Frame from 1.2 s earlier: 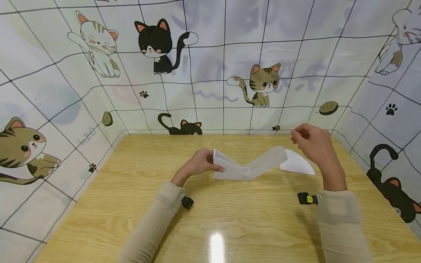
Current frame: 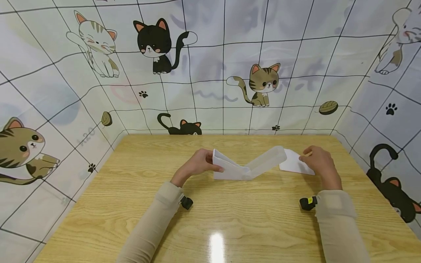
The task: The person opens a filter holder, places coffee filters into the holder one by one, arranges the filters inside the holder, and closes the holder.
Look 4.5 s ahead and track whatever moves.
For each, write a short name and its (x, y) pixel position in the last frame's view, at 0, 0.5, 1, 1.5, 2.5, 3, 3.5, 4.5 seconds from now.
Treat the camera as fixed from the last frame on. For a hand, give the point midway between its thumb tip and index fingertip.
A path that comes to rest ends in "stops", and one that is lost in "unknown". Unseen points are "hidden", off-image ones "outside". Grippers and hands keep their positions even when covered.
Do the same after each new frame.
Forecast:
right hand: (306, 155) (305, 158) (306, 162) (307, 165) (312, 161) (313, 161) (313, 159) (316, 155)

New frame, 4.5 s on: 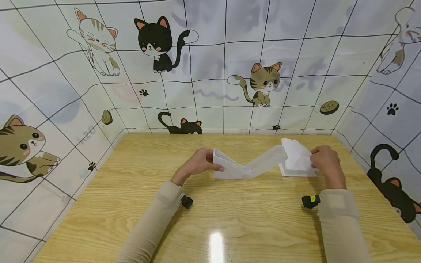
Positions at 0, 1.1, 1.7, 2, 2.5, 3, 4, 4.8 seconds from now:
white paper coffee filter: (295, 156) (296, 149) (295, 145) (295, 144) (294, 140) (292, 137) (291, 131) (290, 129)
right hand: (317, 155) (314, 152) (313, 148) (313, 146) (312, 143) (311, 139) (312, 134) (312, 132)

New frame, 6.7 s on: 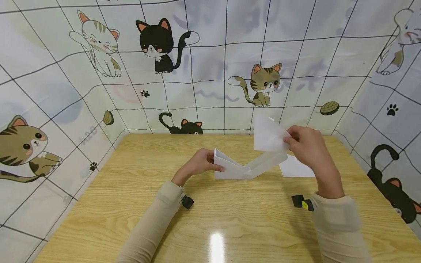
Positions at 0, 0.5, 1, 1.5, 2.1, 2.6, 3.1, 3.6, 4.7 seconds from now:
white paper coffee filter: (268, 136) (265, 136) (262, 136) (259, 138) (254, 141) (250, 142) (244, 145) (236, 150) (231, 159)
right hand: (287, 137) (283, 139) (281, 140) (277, 141) (273, 142) (268, 143) (262, 146) (254, 151) (247, 156)

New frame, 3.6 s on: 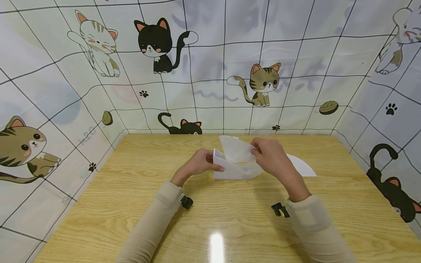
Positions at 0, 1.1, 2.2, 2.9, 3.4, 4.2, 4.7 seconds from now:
white paper coffee filter: (236, 150) (230, 159) (230, 161) (229, 162) stops
right hand: (254, 151) (246, 156) (244, 157) (243, 161) (242, 161) (240, 162) (239, 164)

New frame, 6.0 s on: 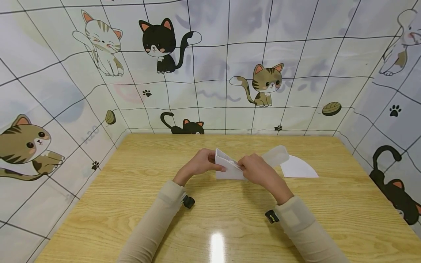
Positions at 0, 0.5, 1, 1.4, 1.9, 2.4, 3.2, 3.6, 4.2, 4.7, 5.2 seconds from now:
right hand: (244, 170) (245, 173) (246, 170) (249, 164) (250, 157) (264, 148) (282, 139) (294, 138) (305, 142) (309, 146) (309, 150)

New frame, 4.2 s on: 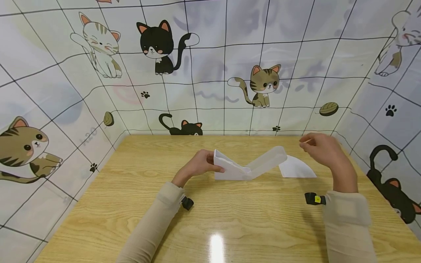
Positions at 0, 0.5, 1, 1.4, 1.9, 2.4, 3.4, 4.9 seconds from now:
right hand: (302, 142) (306, 146) (307, 151) (309, 154) (309, 159) (309, 164) (310, 167) unknown

